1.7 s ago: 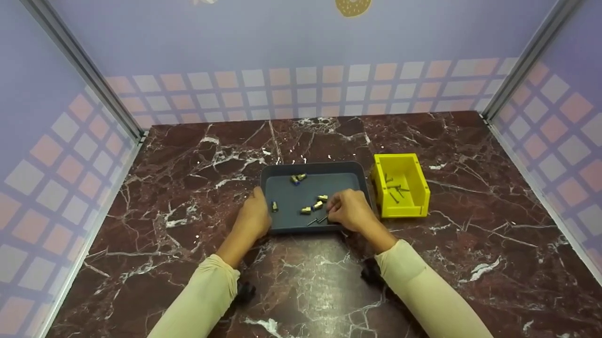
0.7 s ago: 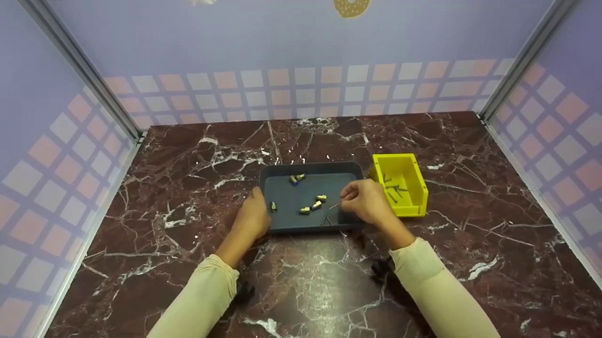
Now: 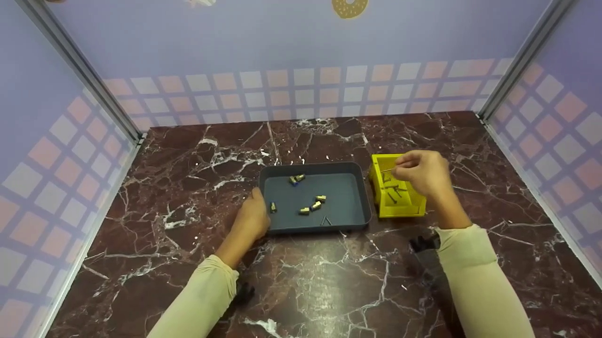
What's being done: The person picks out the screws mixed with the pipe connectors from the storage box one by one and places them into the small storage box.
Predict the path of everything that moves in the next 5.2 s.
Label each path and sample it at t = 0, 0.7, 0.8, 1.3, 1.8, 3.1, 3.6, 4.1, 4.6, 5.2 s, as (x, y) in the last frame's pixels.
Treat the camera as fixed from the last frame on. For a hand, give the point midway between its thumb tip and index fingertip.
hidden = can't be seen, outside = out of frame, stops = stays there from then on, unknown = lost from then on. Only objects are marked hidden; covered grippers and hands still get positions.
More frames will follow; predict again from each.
thin dark metal screw: (388, 172) (401, 174) (401, 175) hidden hidden hidden hidden hidden hidden hidden
thin dark metal screw: (324, 221) (324, 221) (324, 221) (324, 221) (324, 221) (324, 221) (326, 217) (327, 216) (332, 204) (358, 185)
right hand: (390, 164) (405, 166) (404, 166) (398, 167) (368, 174) (324, 209) (326, 213) (326, 211) (330, 198) (356, 176)

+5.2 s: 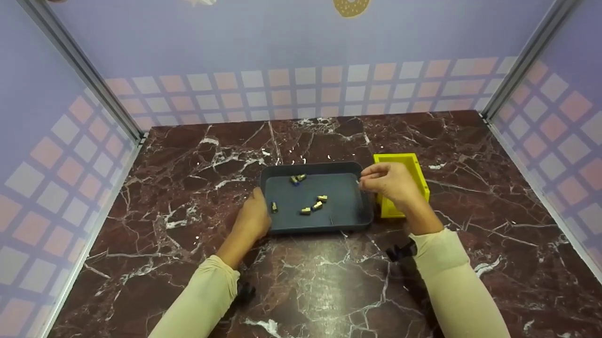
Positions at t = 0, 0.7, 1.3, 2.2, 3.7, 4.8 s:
thin dark metal screw: (359, 185) (396, 173) (401, 175) hidden hidden hidden
right hand: (358, 176) (395, 165) (399, 164) (381, 170) (325, 214) (327, 212)

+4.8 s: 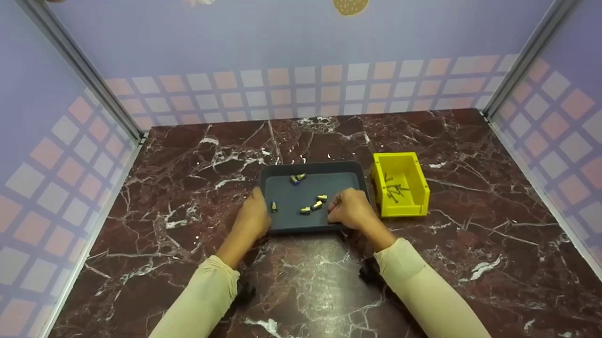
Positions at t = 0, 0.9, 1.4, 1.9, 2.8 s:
thin dark metal screw: (328, 218) (352, 192) (386, 183) (400, 182) hidden
right hand: (327, 211) (351, 184) (383, 168) (397, 167) (402, 166)

